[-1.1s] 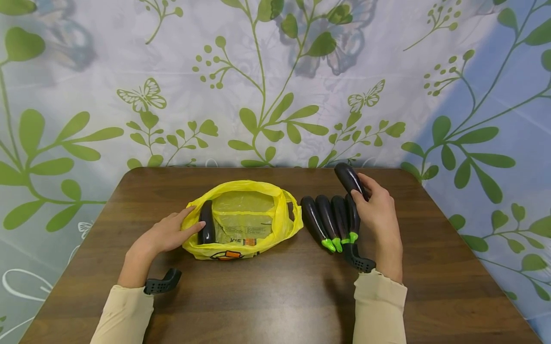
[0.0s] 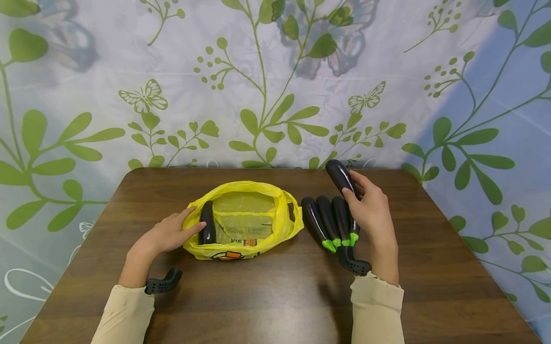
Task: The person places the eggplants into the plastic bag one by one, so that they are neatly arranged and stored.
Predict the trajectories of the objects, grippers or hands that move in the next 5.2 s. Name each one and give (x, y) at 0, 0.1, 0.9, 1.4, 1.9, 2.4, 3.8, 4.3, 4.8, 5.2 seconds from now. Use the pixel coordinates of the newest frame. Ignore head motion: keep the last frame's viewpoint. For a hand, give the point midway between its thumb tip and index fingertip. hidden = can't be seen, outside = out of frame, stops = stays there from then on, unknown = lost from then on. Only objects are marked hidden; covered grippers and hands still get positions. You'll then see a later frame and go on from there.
dark purple eggplant: (343, 179) (341, 179) (332, 178) (325, 177) (320, 178) (315, 179) (300, 182) (293, 184) (285, 187) (278, 190)
right hand: (352, 180) (351, 180) (341, 180) (335, 180) (329, 180) (324, 181) (307, 184) (299, 186) (291, 189) (285, 191)

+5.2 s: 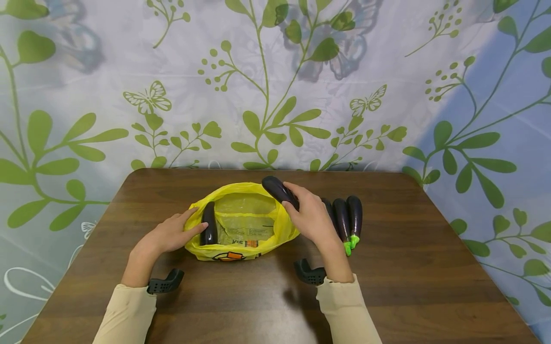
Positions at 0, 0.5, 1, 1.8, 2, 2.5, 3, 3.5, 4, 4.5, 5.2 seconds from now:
dark purple eggplant: (280, 191) (274, 194) (267, 197) (253, 205) (249, 208) (242, 214) (235, 220) (232, 223) (232, 222) stops
right hand: (287, 193) (280, 195) (272, 198) (258, 207) (254, 209) (247, 215) (240, 222) (237, 225) (238, 225) (242, 222) (233, 226)

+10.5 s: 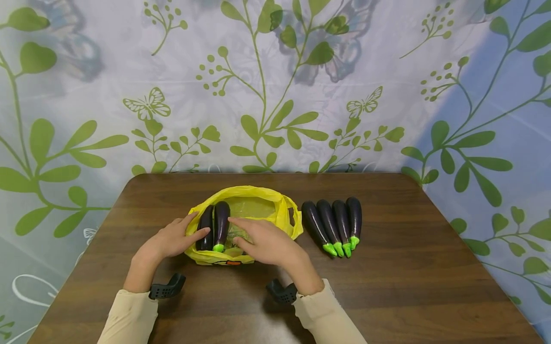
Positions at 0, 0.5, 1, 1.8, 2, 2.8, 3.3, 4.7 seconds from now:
right hand: (234, 231) (236, 234) (239, 236) (246, 230) (248, 229) (254, 225) (260, 221) (280, 211)

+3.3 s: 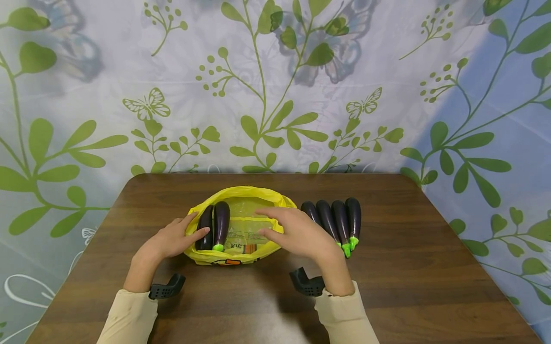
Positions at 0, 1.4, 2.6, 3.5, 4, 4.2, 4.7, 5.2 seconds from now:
right hand: (260, 223) (280, 213) (297, 205) (311, 202) (320, 200) (324, 199) (334, 197) (346, 197)

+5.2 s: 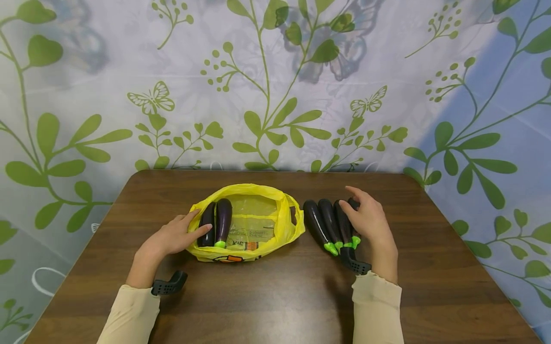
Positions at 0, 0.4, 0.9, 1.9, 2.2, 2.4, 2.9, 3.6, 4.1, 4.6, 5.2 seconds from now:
right hand: (348, 195) (353, 196) (356, 199) (359, 206) (361, 207) (362, 207) (365, 209) (367, 209) (369, 207) (369, 205) (366, 202)

